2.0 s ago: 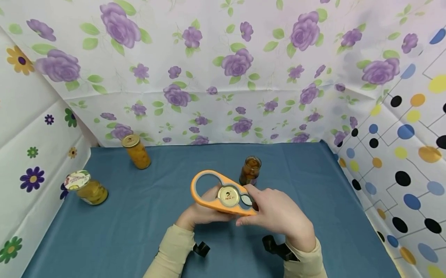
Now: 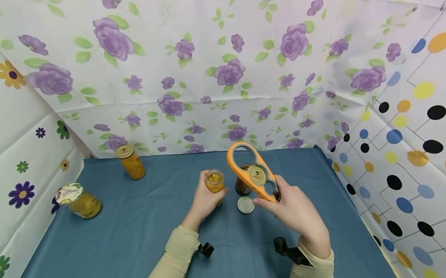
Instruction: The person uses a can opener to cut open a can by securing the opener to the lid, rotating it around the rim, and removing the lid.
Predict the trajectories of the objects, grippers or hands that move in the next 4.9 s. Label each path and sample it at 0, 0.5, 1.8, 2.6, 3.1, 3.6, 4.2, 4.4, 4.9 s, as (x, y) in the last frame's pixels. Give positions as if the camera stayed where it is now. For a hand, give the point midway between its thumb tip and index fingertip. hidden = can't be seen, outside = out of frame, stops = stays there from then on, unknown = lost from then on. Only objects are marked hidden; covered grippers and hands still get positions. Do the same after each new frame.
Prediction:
orange jar opener: (252, 171) (255, 170) (253, 172) (254, 172) (253, 171) (247, 173) (234, 182) (229, 187) (226, 194)
small glass jar of orange fruit: (215, 186) (221, 177) (218, 176) stops
gold metal jar lid: (256, 175) (259, 173) (257, 176) (257, 175) (258, 175) (251, 177) (239, 186) (234, 190) (232, 197)
left hand: (220, 180) (224, 173) (220, 171) (217, 172) (206, 172) (189, 168) (218, 180) (221, 182) (225, 186)
right hand: (257, 191) (259, 188) (257, 189) (259, 190) (258, 190) (253, 194) (241, 198) (238, 203) (236, 207)

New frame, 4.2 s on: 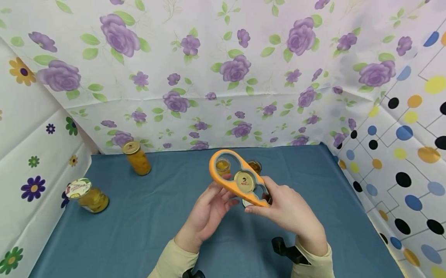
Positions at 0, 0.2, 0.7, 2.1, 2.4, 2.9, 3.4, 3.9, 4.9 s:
orange jar opener: (240, 178) (235, 184) (232, 190) (232, 195) (232, 193) (238, 185) stops
gold metal jar lid: (244, 182) (240, 187) (237, 193) (237, 197) (237, 196) (236, 191) (231, 187) (227, 184) (223, 188)
left hand: (224, 177) (226, 178) (231, 183) (230, 184) (230, 184) (230, 183) (225, 179) (225, 180) (224, 188)
right hand: (246, 195) (244, 199) (242, 203) (243, 202) (243, 199) (250, 195) stops

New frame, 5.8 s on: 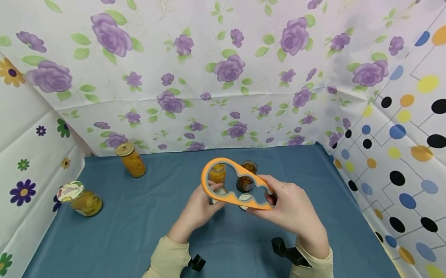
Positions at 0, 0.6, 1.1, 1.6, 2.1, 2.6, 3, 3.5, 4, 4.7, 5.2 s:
left hand: (223, 192) (224, 196) (222, 199) (222, 199) (221, 199) (220, 199) (198, 180) (129, 153) (136, 154) (136, 156) (140, 157)

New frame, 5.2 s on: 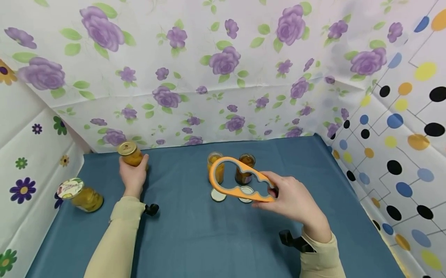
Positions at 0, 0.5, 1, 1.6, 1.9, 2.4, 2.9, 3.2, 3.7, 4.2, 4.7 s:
orange jar opener: (242, 180) (242, 180) (242, 177) (239, 176) (229, 173) (222, 180) (226, 183) stops
tall glass jar of orange fruit: (132, 157) (137, 158) (153, 167) (180, 171) (196, 175) (222, 193) (226, 195) (225, 195) stops
gold metal jar lid: (127, 148) (130, 148) (147, 157) (177, 159) (196, 164) (223, 180) (230, 184) (228, 184) (224, 181) (223, 180) (224, 184)
left hand: (138, 153) (146, 153) (162, 163) (191, 168) (209, 171) (230, 184) (235, 188) (235, 188) (231, 187) (230, 186) (231, 191)
right hand: (250, 190) (249, 189) (249, 187) (247, 184) (237, 183) (232, 186) (232, 185) (234, 186) (240, 188) (241, 192) (242, 192)

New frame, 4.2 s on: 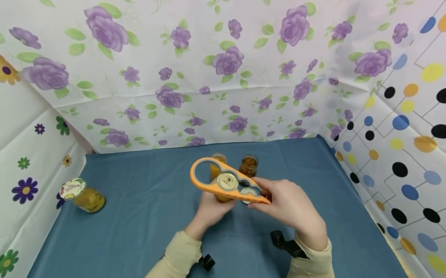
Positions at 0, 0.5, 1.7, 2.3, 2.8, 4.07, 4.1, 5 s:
orange jar opener: (227, 182) (228, 185) (229, 186) (230, 178) (231, 173) stops
tall glass jar of orange fruit: (224, 193) (225, 196) (225, 197) (220, 192) (212, 185) (182, 171) stops
gold metal jar lid: (227, 181) (228, 185) (228, 185) (230, 177) (231, 173) stops
left hand: (233, 187) (234, 192) (234, 201) (229, 193) (221, 187) (190, 168) stops
right hand: (244, 193) (246, 194) (248, 192) (250, 187) (252, 184) stops

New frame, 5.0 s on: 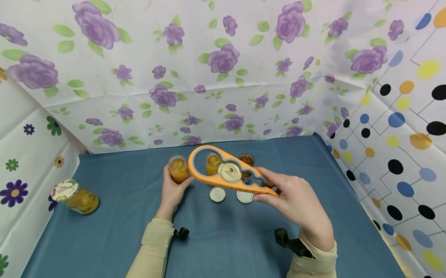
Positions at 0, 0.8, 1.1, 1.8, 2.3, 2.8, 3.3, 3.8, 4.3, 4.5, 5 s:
orange jar opener: (230, 172) (230, 173) (230, 173) (226, 174) (222, 175) (220, 179) (219, 182) (217, 186) (216, 190) stops
gold metal jar lid: (230, 172) (230, 173) (230, 173) (226, 174) (222, 175) (220, 179) (219, 182) (217, 186) (216, 190) stops
left hand: (184, 169) (178, 164) (171, 160) (170, 158) (207, 168) (213, 171) (213, 173) (213, 176) (212, 179) stops
right hand: (250, 182) (250, 183) (250, 183) (247, 183) (244, 185) (243, 187) (241, 188) (240, 191) (241, 193) stops

